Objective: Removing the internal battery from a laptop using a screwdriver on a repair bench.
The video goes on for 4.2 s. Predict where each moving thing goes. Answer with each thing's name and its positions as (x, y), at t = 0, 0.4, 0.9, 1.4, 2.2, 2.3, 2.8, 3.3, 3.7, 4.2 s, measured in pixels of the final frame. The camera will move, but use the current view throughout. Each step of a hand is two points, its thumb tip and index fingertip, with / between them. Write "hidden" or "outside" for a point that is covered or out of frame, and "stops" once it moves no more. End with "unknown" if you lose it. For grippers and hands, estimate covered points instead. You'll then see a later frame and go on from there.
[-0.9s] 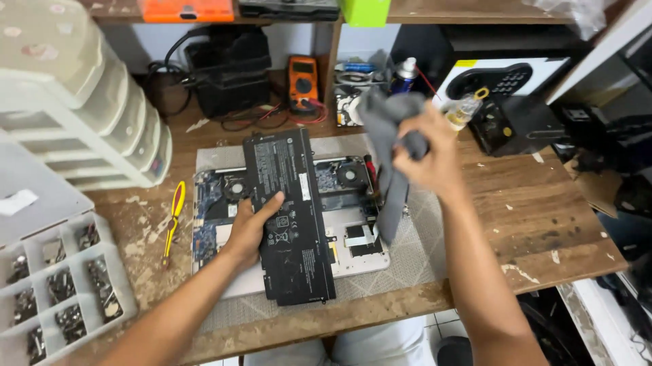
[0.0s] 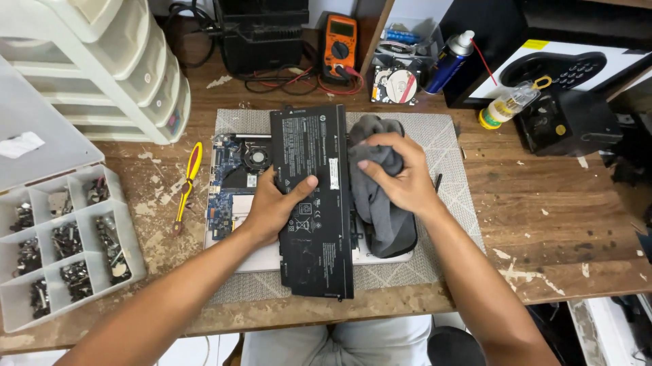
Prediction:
black laptop battery: (314, 201) (318, 207) (315, 199) (313, 206) (318, 222) (320, 229) (314, 235) (313, 228) (314, 220) (315, 209)
gray and yellow cleaning cloth: (381, 191) (377, 201) (376, 206) (382, 204) (394, 193) (408, 194) (418, 206) (418, 207) (404, 196) (389, 203)
left hand: (317, 177)/(305, 173) (333, 180)/(313, 174) (327, 181)/(312, 172) (321, 182)/(308, 177) (335, 210)/(330, 192) (338, 221)/(337, 200) (333, 226)/(344, 201) (331, 217)/(339, 194) (328, 196)/(326, 178) (325, 185)/(319, 167)
right hand: (357, 161)/(362, 141) (355, 172)/(356, 165) (356, 175)/(359, 171) (371, 172)/(372, 162) (399, 150)/(402, 138) (394, 153)/(387, 143) (384, 182)/(385, 173) (380, 173)/(381, 166) (389, 153)/(398, 143) (375, 155)/(385, 154)

